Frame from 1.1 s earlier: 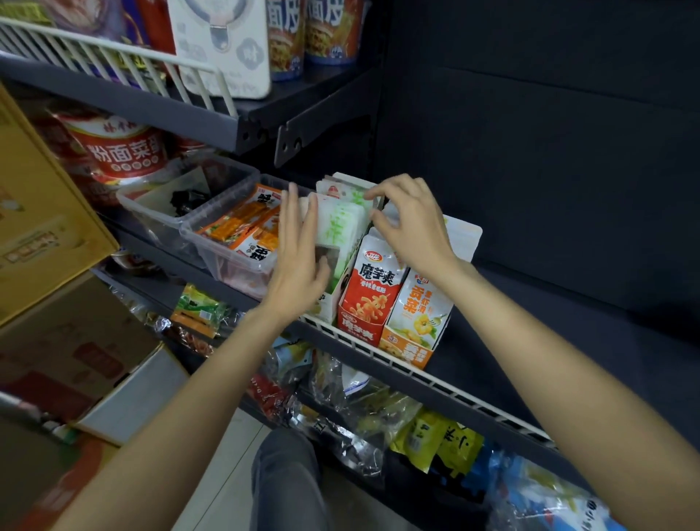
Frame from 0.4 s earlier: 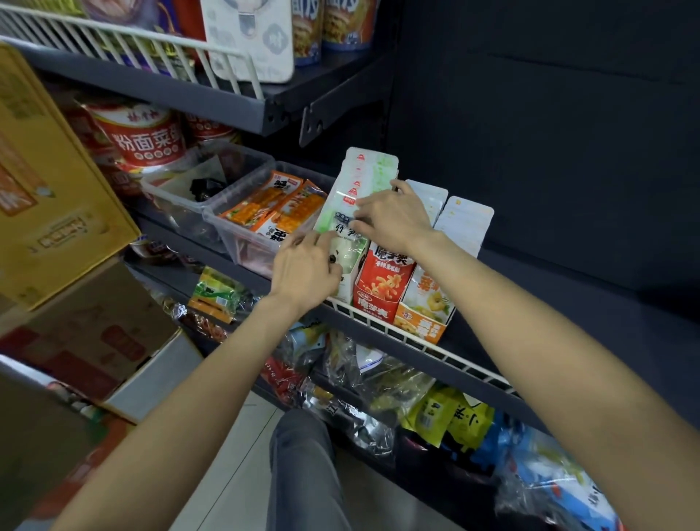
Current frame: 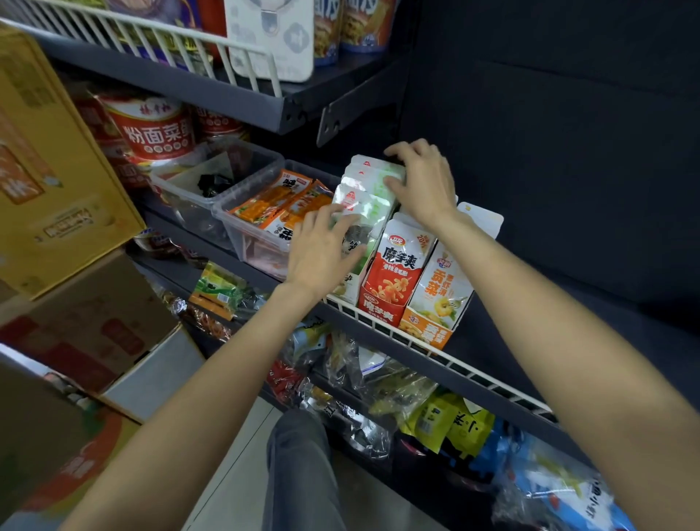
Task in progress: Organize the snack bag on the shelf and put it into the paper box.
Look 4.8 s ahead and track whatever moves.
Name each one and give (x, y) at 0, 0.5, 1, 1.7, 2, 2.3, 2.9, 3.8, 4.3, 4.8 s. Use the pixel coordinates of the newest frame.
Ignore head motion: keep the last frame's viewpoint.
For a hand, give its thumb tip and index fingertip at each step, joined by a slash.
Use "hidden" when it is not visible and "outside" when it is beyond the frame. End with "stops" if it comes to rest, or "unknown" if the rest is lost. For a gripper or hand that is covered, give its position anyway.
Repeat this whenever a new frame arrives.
stack of green-white snack bags: (364, 205) (362, 205) (356, 217) (362, 213) (367, 212) (366, 217) (365, 216) (372, 202) (367, 202) (363, 202)
left hand: (362, 244)/(352, 213) (370, 245)/(354, 200) (376, 231)/(354, 176) (383, 213)/(377, 167) (384, 189)/(386, 159) (364, 182)/(371, 176) (362, 184)/(372, 174) (362, 187)/(367, 168) (344, 250)/(353, 197) (356, 246)/(337, 205)
right hand: (389, 173)/(390, 149) (385, 174)/(391, 181) (390, 170)/(386, 160) (402, 158)/(403, 157) (411, 156)/(404, 153) (403, 163)/(391, 166) (388, 171)/(383, 168) (409, 178)/(401, 161) (365, 232)/(367, 234) (391, 191)/(393, 184)

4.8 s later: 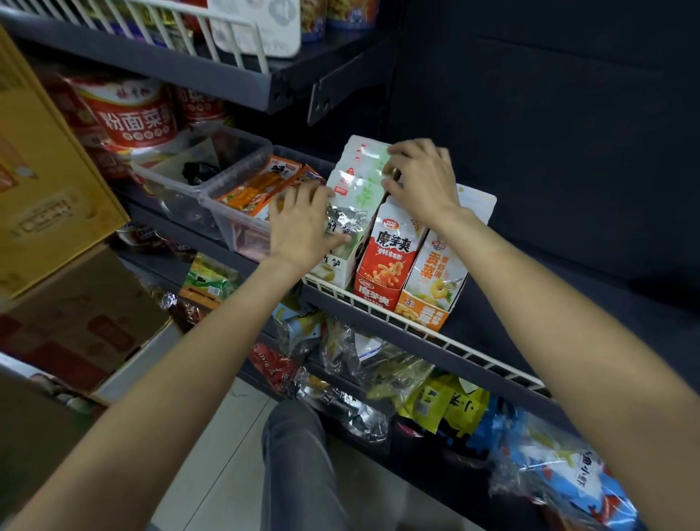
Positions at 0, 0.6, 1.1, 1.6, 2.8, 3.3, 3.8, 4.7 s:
left hand: (350, 231)/(329, 190) (331, 222)/(317, 189) (347, 226)/(330, 182) (341, 233)/(323, 180) (315, 231)/(307, 203) (309, 239)/(305, 208) (341, 206)/(312, 170) (388, 184)/(342, 133)
right hand: (384, 174)/(385, 166) (369, 185)/(376, 185) (377, 182)/(384, 192) (368, 169)/(380, 169) (336, 229)/(325, 230) (344, 238)/(329, 237) (380, 196)/(371, 170) (402, 172)/(409, 135)

